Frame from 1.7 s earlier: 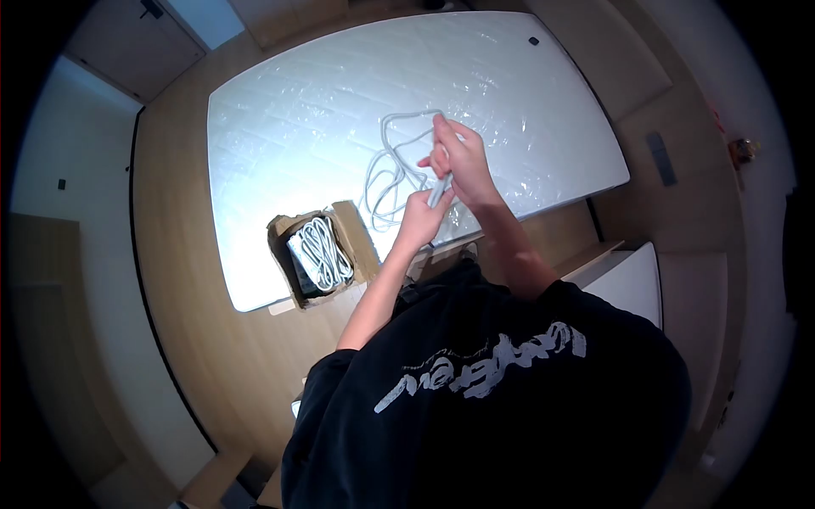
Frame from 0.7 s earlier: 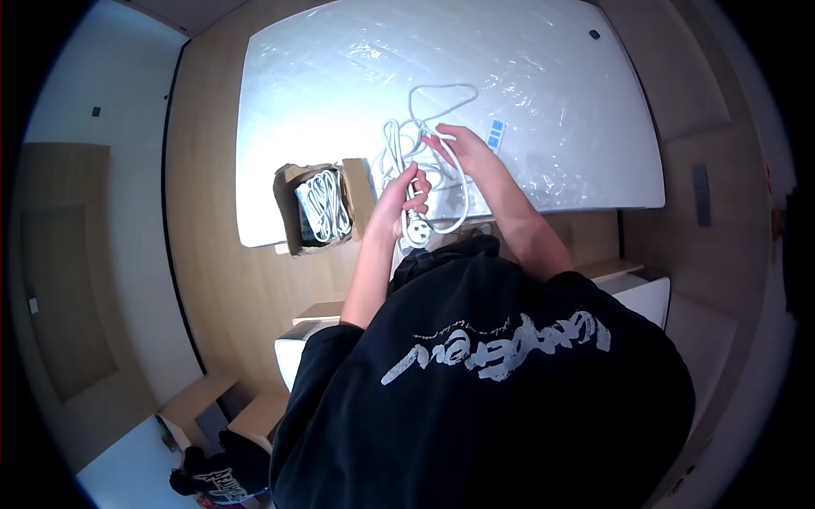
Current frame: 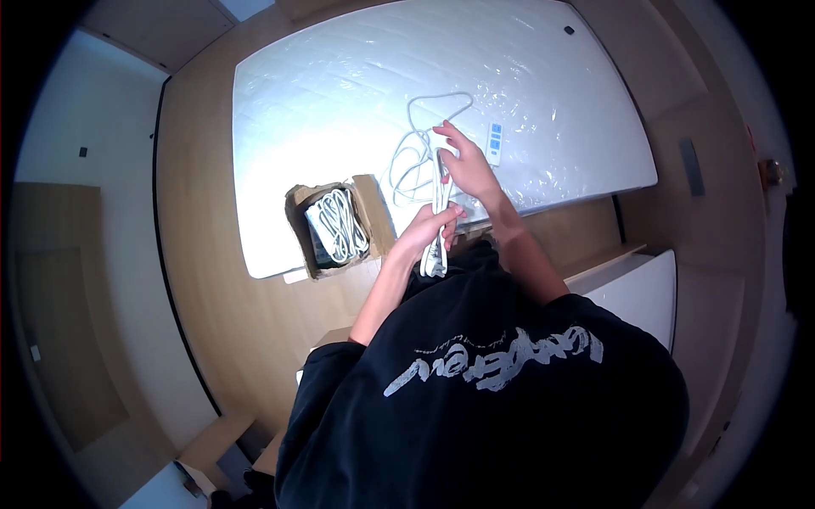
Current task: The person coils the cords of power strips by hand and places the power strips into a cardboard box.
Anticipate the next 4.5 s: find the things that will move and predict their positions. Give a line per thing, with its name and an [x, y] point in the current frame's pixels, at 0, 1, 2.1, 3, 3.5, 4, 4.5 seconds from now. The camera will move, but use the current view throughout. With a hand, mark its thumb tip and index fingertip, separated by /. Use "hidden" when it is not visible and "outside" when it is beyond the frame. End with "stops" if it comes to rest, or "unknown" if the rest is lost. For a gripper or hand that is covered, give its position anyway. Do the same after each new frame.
white power strip with long cord: [441, 197] [415, 177] [494, 207] [502, 192] [502, 205] [541, 166] [603, 150]
left hand: [460, 207]/[459, 220] [421, 209]/[418, 219] [435, 189]/[458, 208] [510, 211]/[503, 209] [505, 235]/[493, 219] [551, 195]/[548, 194] [577, 109]/[578, 109]
right hand: [443, 150]/[435, 134] [424, 162]/[415, 166] [522, 163]/[531, 181] [502, 155]/[504, 163] [495, 179]/[481, 183] [533, 133]/[535, 135] [592, 136]/[593, 133]

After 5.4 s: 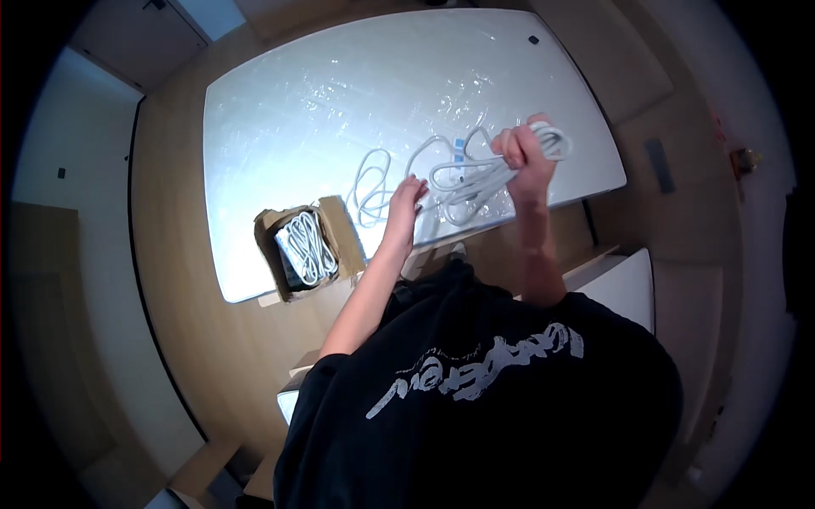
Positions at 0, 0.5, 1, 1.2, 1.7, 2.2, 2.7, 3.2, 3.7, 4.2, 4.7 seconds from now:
white power strip with long cord: [481, 176] [458, 258] [414, 229] [407, 232] [424, 231] [439, 220] [496, 189] [537, 164] [555, 155] [543, 144] [489, 164]
left hand: [414, 179]/[415, 176] [386, 164]/[398, 165] [392, 214]/[407, 216] [394, 227]/[403, 224] [424, 258]/[415, 245] [432, 256]/[437, 246] [463, 138]/[459, 120] [519, 142]/[524, 150] [545, 138]/[539, 140] [547, 185]/[513, 148] [504, 192]/[496, 196]
right hand: [520, 125]/[523, 129] [461, 221]/[466, 219] [425, 165]/[429, 184] [417, 170]/[423, 192] [425, 193]/[430, 195] [441, 188]/[435, 190] [484, 164]/[489, 165] [534, 137]/[536, 140] [551, 135]/[541, 117] [547, 109]/[548, 109] [479, 123]/[477, 124]

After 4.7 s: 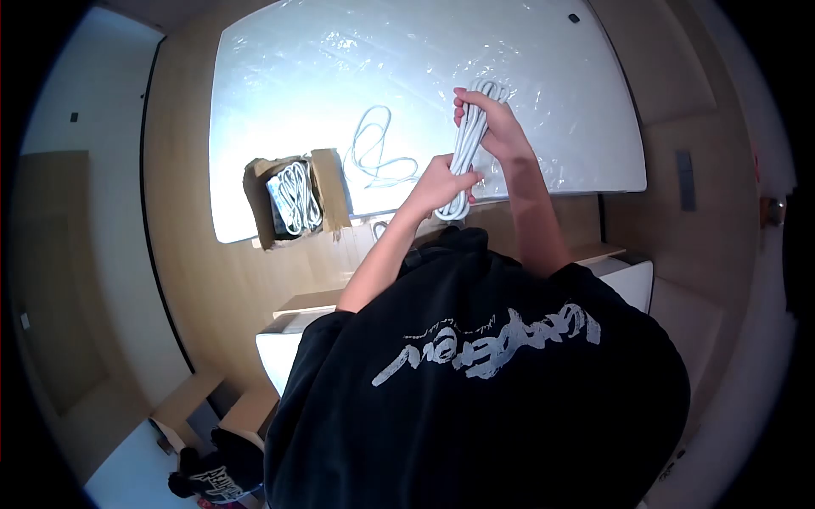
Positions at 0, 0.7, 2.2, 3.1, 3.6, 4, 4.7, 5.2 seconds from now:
white power strip with long cord: [467, 143] [370, 228] [413, 159] [505, 166] [532, 137] [504, 128] [422, 164] [414, 195]
left hand: [480, 176]/[472, 178] [384, 254]/[374, 242] [419, 204]/[397, 173] [460, 113]/[472, 116] [519, 86]/[525, 78] [476, 64]/[484, 78] [390, 146]/[417, 153] [381, 171]/[397, 173]
right hand: [462, 94]/[460, 96] [373, 214]/[368, 223] [410, 118]/[401, 119] [493, 141]/[481, 135] [515, 108]/[510, 100] [481, 104]/[476, 92] [416, 138]/[406, 123] [428, 141]/[428, 150]

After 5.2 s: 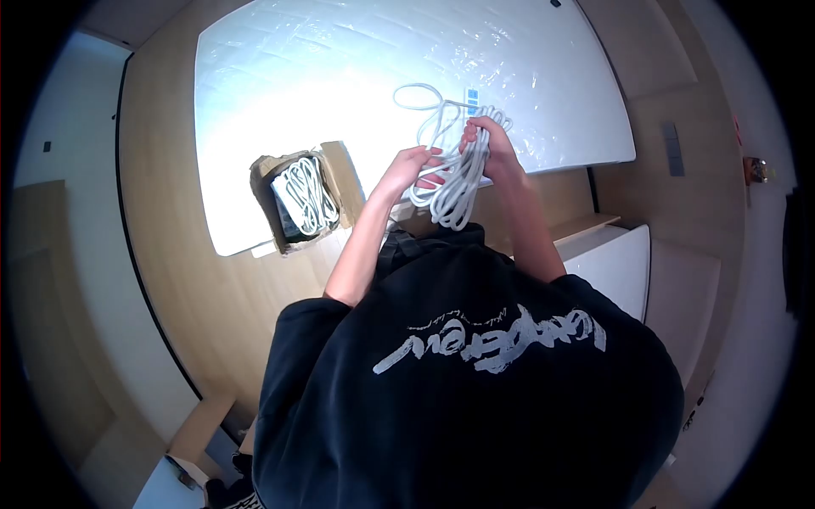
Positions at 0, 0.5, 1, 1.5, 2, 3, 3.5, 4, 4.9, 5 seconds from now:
white power strip with long cord: [463, 174] [426, 166] [424, 180] [463, 147] [566, 165] [576, 111] [548, 130] [525, 198] [440, 169] [436, 169]
left hand: [429, 152]/[441, 154] [430, 212]/[410, 165] [425, 220]/[419, 190] [471, 189]/[461, 176] [535, 114]/[531, 86] [567, 112]/[564, 84] [476, 106]/[459, 101] [500, 141]/[508, 153] [452, 201]/[429, 148] [444, 210]/[415, 156]
right hand: [473, 120]/[475, 129] [429, 133]/[421, 135] [421, 144]/[407, 140] [457, 113]/[454, 110] [553, 152]/[553, 141] [568, 81]/[563, 72] [558, 89]/[556, 78] [529, 232]/[526, 189] [449, 131]/[442, 134] [443, 134]/[430, 135]

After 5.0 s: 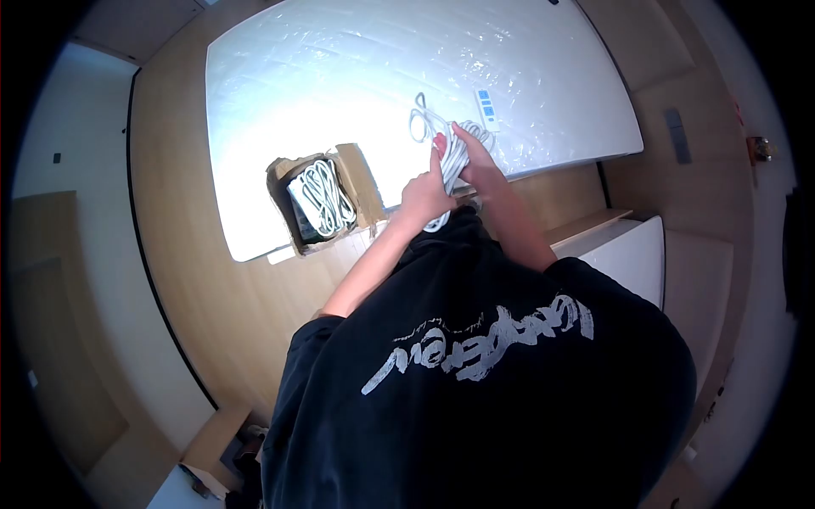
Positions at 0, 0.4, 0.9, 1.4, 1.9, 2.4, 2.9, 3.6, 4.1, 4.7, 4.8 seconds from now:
white power strip with long cord: [452, 160] [446, 174] [460, 175] [546, 147] [602, 122] [578, 104] [586, 149] [512, 152] [472, 172] [468, 149] [484, 142]
left hand: [462, 199]/[431, 148] [450, 206]/[425, 166] [458, 208]/[462, 203] [511, 98]/[504, 81] [599, 103]/[595, 84] [572, 101]/[552, 71] [505, 98]/[518, 101] [527, 170]/[513, 163] [483, 189]/[474, 180] [473, 175]/[477, 159] [471, 160]/[468, 138]
right hand: [456, 127]/[444, 130] [454, 143]/[437, 138] [465, 138]/[455, 140] [561, 112]/[551, 107] [601, 100]/[599, 87] [576, 86]/[572, 80] [615, 123]/[603, 110] [508, 120]/[502, 122] [466, 144]/[455, 144] [451, 116]/[445, 105] [475, 105]/[465, 95]

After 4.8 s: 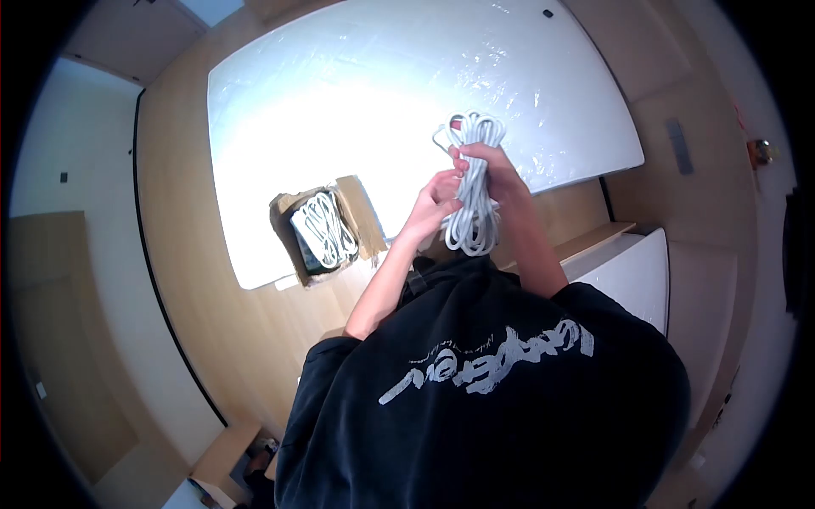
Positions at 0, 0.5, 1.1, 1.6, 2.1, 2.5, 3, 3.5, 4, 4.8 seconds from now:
white power strip with long cord: [474, 183] [528, 154] [438, 191] [514, 178] [517, 199] [487, 201] [496, 192] [557, 129] [621, 130] [576, 131]
left hand: [462, 201]/[459, 178] [481, 99]/[495, 115] [471, 156]/[413, 108] [436, 151]/[441, 179] [484, 163]/[491, 164] [510, 223]/[470, 192] [511, 239]/[499, 198] [546, 196]/[555, 156] [576, 112]/[545, 62] [552, 120]/[540, 87]
right hand: [462, 148]/[454, 138] [514, 122]/[510, 92] [427, 167]/[433, 125] [507, 170]/[512, 161] [523, 163]/[521, 167] [473, 179]/[470, 183] [488, 173]/[477, 176] [574, 118]/[534, 89] [640, 124]/[618, 81] [586, 123]/[571, 88]

